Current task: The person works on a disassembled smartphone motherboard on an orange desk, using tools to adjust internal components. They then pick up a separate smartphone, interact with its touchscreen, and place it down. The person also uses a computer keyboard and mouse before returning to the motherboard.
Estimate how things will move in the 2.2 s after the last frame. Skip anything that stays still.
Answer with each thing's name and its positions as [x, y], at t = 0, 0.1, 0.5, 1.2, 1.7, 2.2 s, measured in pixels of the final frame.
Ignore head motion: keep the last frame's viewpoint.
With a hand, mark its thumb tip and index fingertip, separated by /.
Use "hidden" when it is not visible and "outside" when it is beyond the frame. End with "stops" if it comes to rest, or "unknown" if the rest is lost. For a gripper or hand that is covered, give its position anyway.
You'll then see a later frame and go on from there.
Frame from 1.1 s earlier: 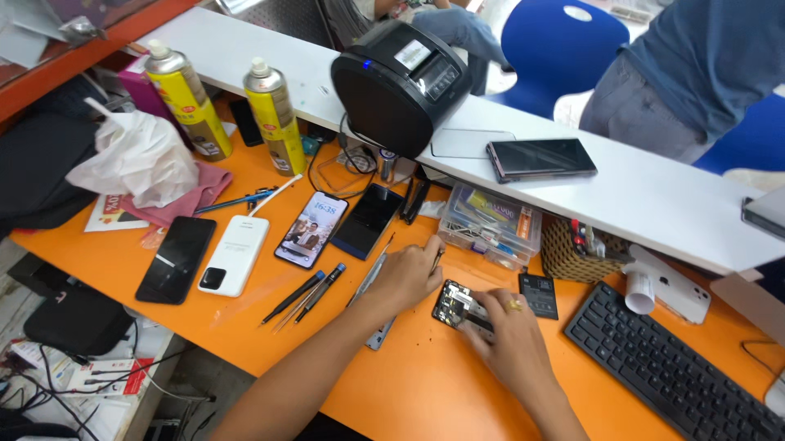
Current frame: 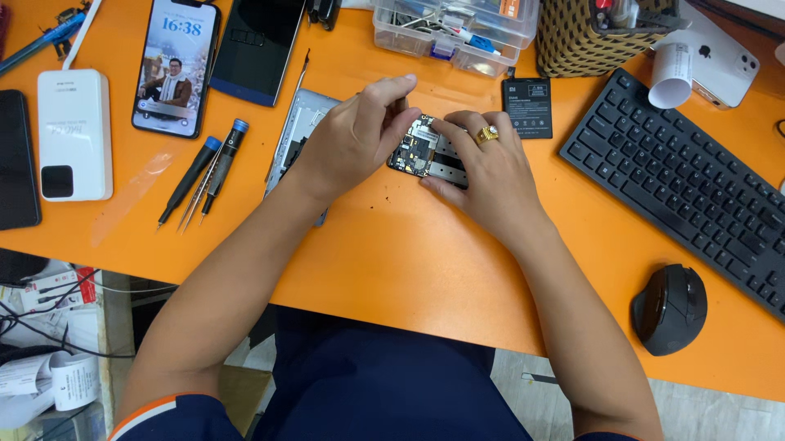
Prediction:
left hand: [415, 122]/[407, 87] [418, 121]/[409, 89] [419, 127]/[421, 102] [416, 134]/[417, 122] [427, 149]/[434, 135] [392, 146]/[394, 144]
right hand: [425, 186]/[436, 129] [425, 185]/[435, 129] [425, 184]/[435, 128] [426, 183]/[436, 130] [430, 183]/[442, 129] [408, 187]/[431, 128]

